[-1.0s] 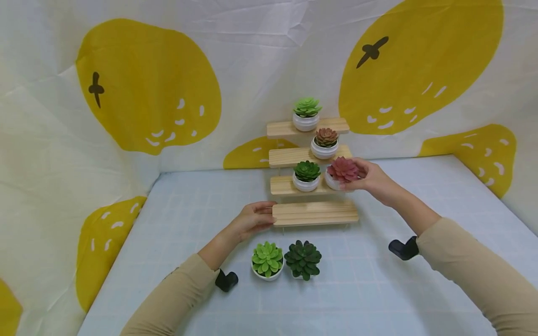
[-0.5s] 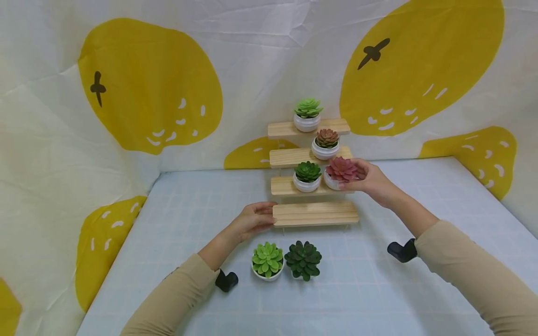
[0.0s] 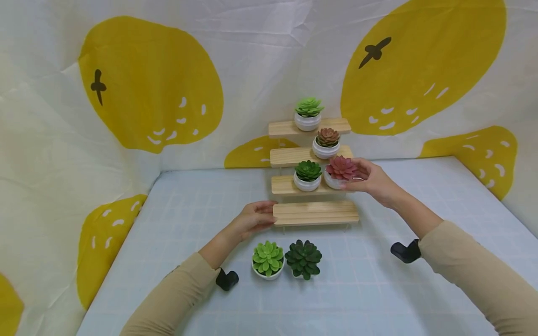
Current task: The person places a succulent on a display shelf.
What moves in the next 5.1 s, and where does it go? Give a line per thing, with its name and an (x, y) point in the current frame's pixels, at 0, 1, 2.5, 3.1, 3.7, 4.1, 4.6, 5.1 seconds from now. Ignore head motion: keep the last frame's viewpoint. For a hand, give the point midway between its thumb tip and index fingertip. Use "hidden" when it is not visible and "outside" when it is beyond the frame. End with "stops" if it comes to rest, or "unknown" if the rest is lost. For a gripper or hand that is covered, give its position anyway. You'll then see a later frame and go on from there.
dark green succulent in small white pot: (303, 259) (303, 259) (303, 259) (303, 259) (302, 257) (304, 252) (305, 240) (307, 230)
right hand: (345, 175) (361, 196) (312, 261) (306, 268) (307, 263) (308, 259) (310, 247) (311, 237)

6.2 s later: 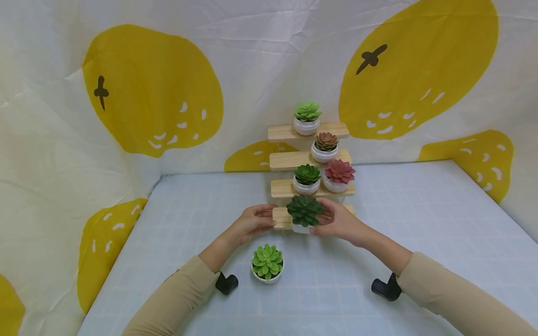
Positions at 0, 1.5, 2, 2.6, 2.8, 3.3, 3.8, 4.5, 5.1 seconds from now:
dark green succulent in small white pot: (303, 214) (293, 209) stops
light green succulent in round white pot: (267, 263) (267, 263) (267, 263) (267, 263) (267, 263) (267, 263) (267, 263) (267, 264) (278, 257)
right hand: (309, 217) (300, 212) (300, 211) (314, 213) (316, 221) (301, 250) (280, 261) (267, 268) (278, 259)

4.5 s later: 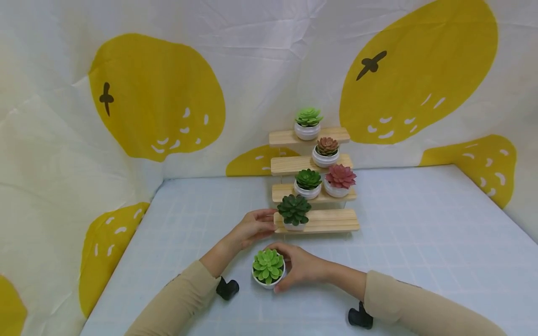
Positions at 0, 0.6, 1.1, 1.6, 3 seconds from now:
light green succulent in round white pot: (268, 268) (279, 261) (294, 254) (309, 246) (334, 215)
right hand: (268, 272) (279, 264) (292, 256) (307, 248) (334, 217)

